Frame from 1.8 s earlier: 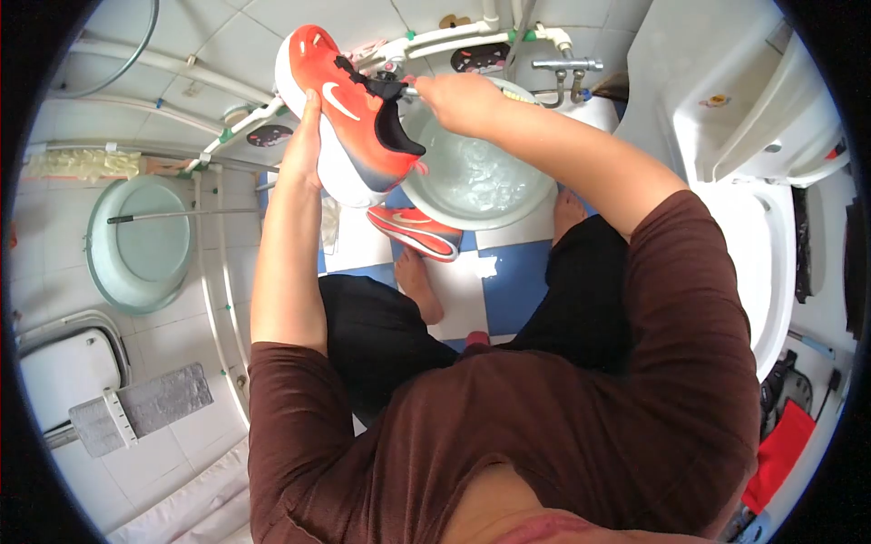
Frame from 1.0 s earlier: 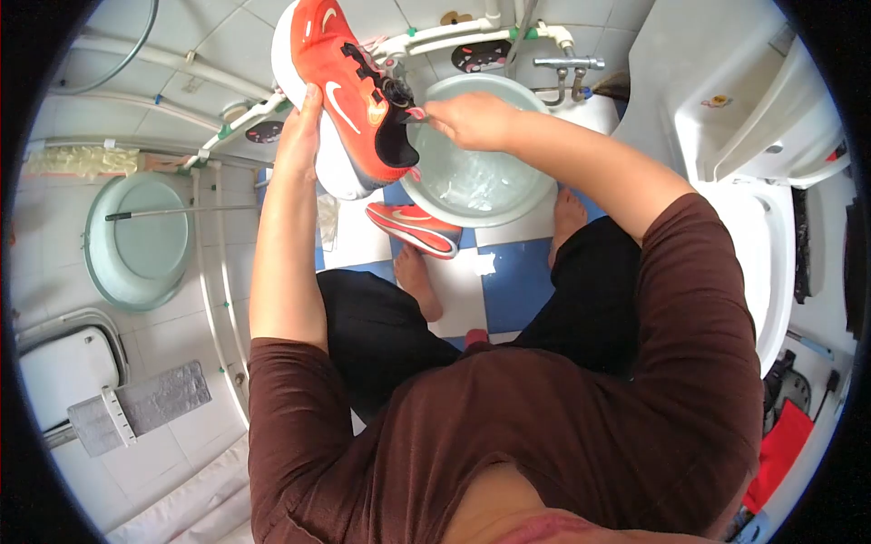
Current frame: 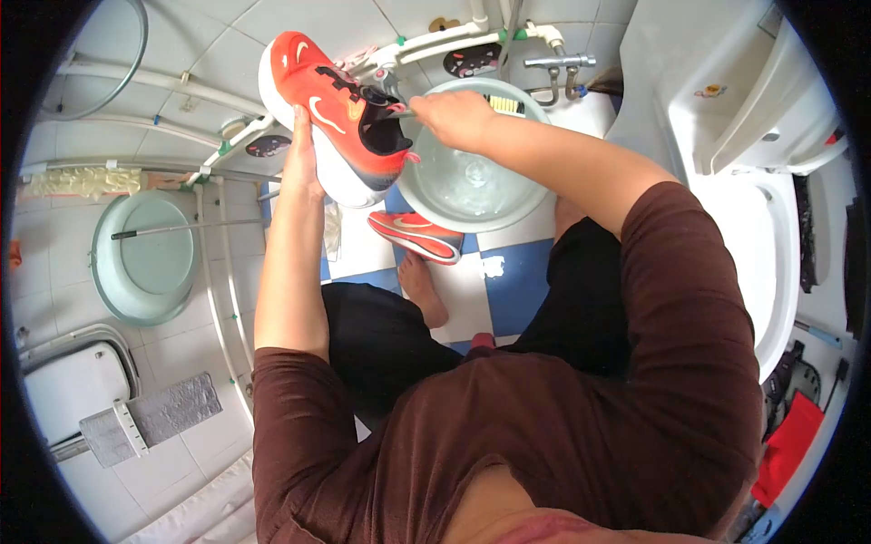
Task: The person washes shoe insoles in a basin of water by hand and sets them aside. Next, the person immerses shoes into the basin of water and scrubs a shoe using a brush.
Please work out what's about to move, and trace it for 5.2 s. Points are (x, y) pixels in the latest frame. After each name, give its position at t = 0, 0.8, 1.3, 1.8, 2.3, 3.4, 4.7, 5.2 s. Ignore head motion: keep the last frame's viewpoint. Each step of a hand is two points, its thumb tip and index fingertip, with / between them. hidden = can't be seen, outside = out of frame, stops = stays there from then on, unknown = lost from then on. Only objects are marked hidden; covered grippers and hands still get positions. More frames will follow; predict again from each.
orange sneaker with white sole: (338, 122) (318, 108) (344, 108) (323, 99) (339, 108) (294, 131) (311, 87) (332, 92)
pale green long-handled scrub brush: (452, 110) (448, 140) (441, 167) (443, 157) (432, 175) (435, 111) (453, 153) (459, 172)
left hand: (298, 103)/(329, 89) (293, 111)/(296, 99) (336, 110)/(357, 99) (330, 104)/(304, 90) (339, 114)/(318, 97) (262, 119)/(303, 101) (279, 109)/(314, 80) (313, 120)/(310, 94)
right hand: (430, 121)/(426, 113) (417, 138)/(423, 147) (381, 138)/(384, 149) (390, 141)/(405, 155) (416, 177)/(421, 170) (427, 118)/(425, 110) (389, 115)/(403, 141) (403, 175)/(431, 187)

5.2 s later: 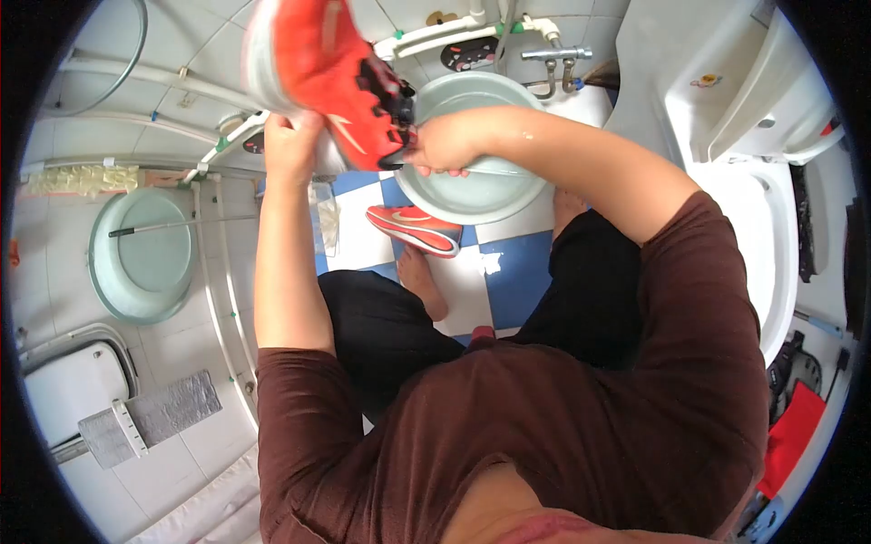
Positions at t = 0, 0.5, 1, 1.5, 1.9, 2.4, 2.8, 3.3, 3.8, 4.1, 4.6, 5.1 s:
orange sneaker with white sole: (332, 82) (331, 93) (338, 114) (339, 93) (305, 103) (216, 214) (187, 253) (272, 246) (265, 326) (274, 328) stops
pale green long-handled scrub brush: (459, 160) (446, 120) (453, 92) (452, 120) (465, 86) (456, 102) (460, 122) (456, 128) (423, 138) (427, 146) (420, 153) (442, 144)
left hand: (314, 108)/(310, 84) (312, 97)/(322, 92) (310, 99)/(344, 93) (312, 98)/(329, 94) (302, 102)/(275, 96) (200, 216)/(218, 190) (164, 253)/(170, 240) (279, 245)/(275, 236) (258, 324)/(264, 305) (271, 330)/(277, 317) (276, 329)/(282, 320) (236, 357)/(234, 357)
right hand: (402, 164)/(430, 176) (433, 137)/(424, 128) (435, 100)/(431, 91) (423, 137)/(430, 130) (448, 94)/(464, 93) (444, 107)/(461, 103) (454, 132)/(473, 124) (452, 139)/(469, 131) (420, 149)/(437, 148) (420, 157)/(439, 154) (418, 165)/(435, 158) (439, 152)/(440, 140)

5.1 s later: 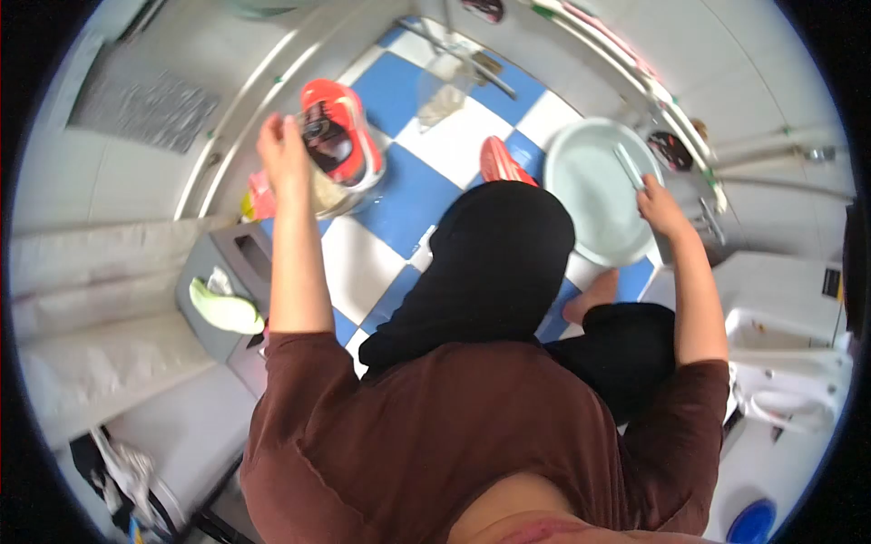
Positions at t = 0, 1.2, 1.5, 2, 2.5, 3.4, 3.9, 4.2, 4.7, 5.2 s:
orange sneaker with striped sole: (504, 165) (483, 153) (563, 157) (603, 194) (600, 200) (634, 183) (677, 149) (669, 107) (668, 110) (652, 111)
pale green long-handled scrub brush: (642, 190) (661, 214) (677, 213) (681, 233) (686, 235) (687, 239) (697, 233) (708, 227) (696, 235) (661, 203)
left hand: (288, 119)/(275, 117) (474, 138)/(472, 137) (568, 138)/(568, 144) (624, 209)/(595, 177) (624, 204)/(598, 188) (650, 210)/(647, 174) (710, 194)/(704, 137) (701, 126)/(698, 98) (711, 138)/(706, 103) (706, 118)/(691, 100)
right hand: (639, 193)/(641, 186) (661, 215)/(657, 204) (675, 210)/(670, 204) (678, 229)/(676, 226) (684, 233)/(681, 227) (686, 234)/(684, 231) (704, 206)/(699, 194) (709, 215)/(698, 213) (693, 201)/(682, 216) (648, 197)/(650, 193)

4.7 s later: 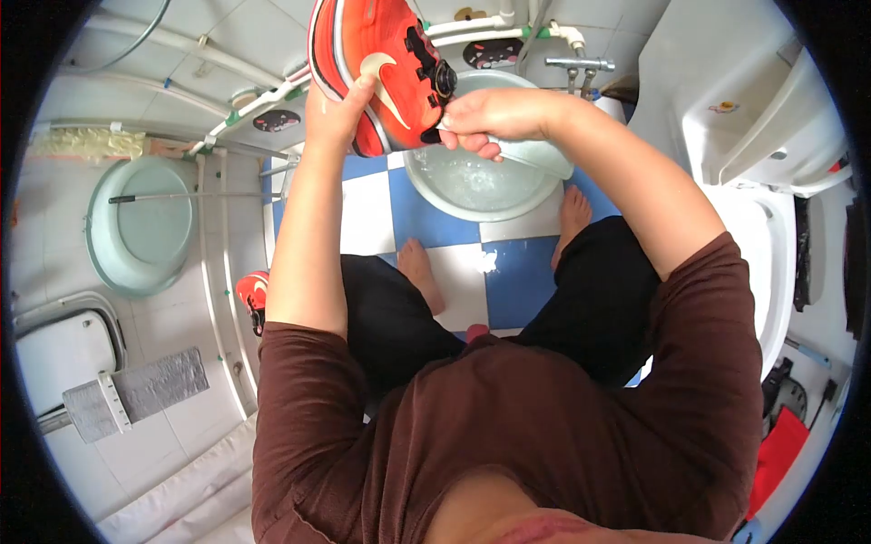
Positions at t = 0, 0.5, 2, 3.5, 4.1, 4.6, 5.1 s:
orange sneaker with striped sole: (378, 73) (376, 89) (371, 75) (382, 79) (364, 86) (381, 90) (332, 71)
pale green long-handled scrub brush: (493, 143) (475, 135) (481, 148) (492, 151) (487, 126) (482, 106) (508, 112)
left hand: (370, 76)/(355, 46) (355, 64)/(353, 58) (363, 82)/(340, 55) (365, 77)/(358, 59) (347, 71)/(348, 58) (360, 82)/(367, 72) (323, 79)/(324, 64)
right hand: (442, 129)/(456, 151) (453, 149)/(458, 139) (433, 138)/(457, 156) (433, 117)/(450, 143) (457, 142)/(464, 131) (457, 101)/(460, 99) (489, 110)/(495, 111)

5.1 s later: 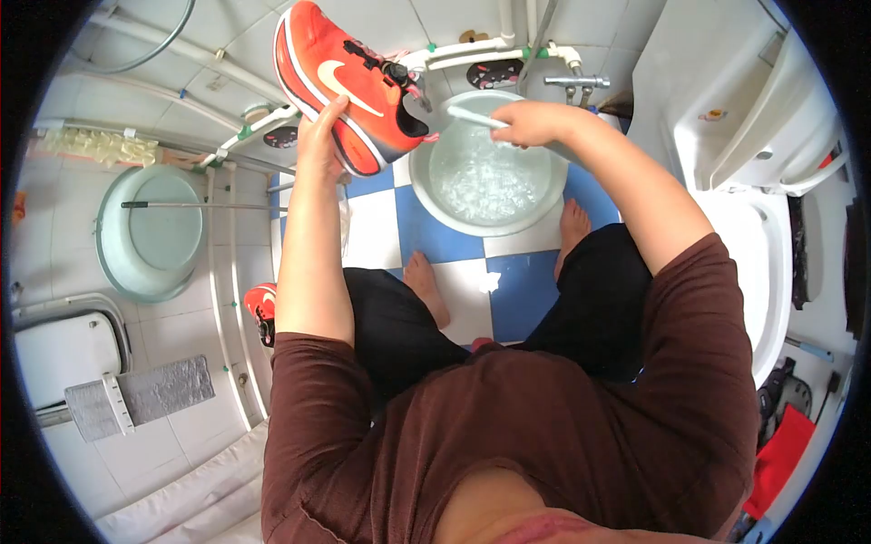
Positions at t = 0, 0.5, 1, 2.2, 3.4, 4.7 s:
orange sneaker with striped sole: (348, 90) (393, 87) (414, 84) (419, 82) (422, 72) (404, 77)
pale green long-handled scrub brush: (510, 129) (493, 127) (497, 180) stops
left hand: (341, 96)/(340, 82) (393, 115)/(372, 79) (414, 124)/(393, 80) (427, 120)/(386, 70) (435, 129)/(402, 71) (422, 118)/(415, 91)
right hand: (493, 128)/(499, 129) (474, 104)/(484, 124) (461, 65)/(423, 92) (446, 73)/(422, 84) (454, 47)/(431, 74) (471, 25)/(409, 58)

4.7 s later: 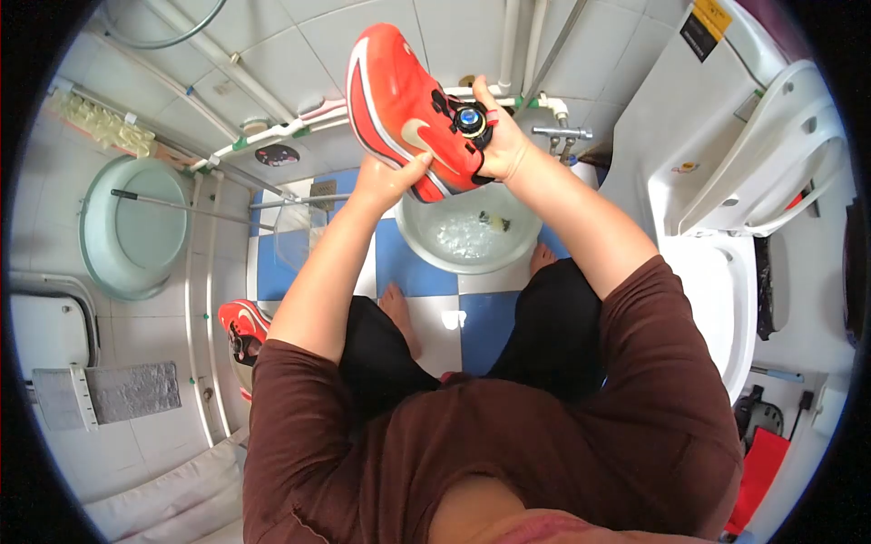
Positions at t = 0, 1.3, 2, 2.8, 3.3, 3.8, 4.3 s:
orange sneaker with striped sole: (415, 116) (450, 119) (377, 122) (367, 114) (376, 118) (381, 132) (365, 133)
pale green long-handled scrub brush: (490, 220) (490, 220) (495, 228) (490, 170) (479, 191) (462, 195) (457, 175)
left hand: (427, 156)/(421, 130) (444, 182)/(398, 93) (377, 127)/(368, 118) (354, 118)/(357, 109) (366, 129)/(362, 108) (369, 142)/(358, 121) (350, 134)/(355, 126)
right hand: (482, 75)/(424, 99) (458, 97)/(423, 110) (478, 229)/(480, 220) (496, 181)/(494, 169) (452, 170)/(440, 194) (442, 199)/(440, 202) (450, 175)/(443, 167)

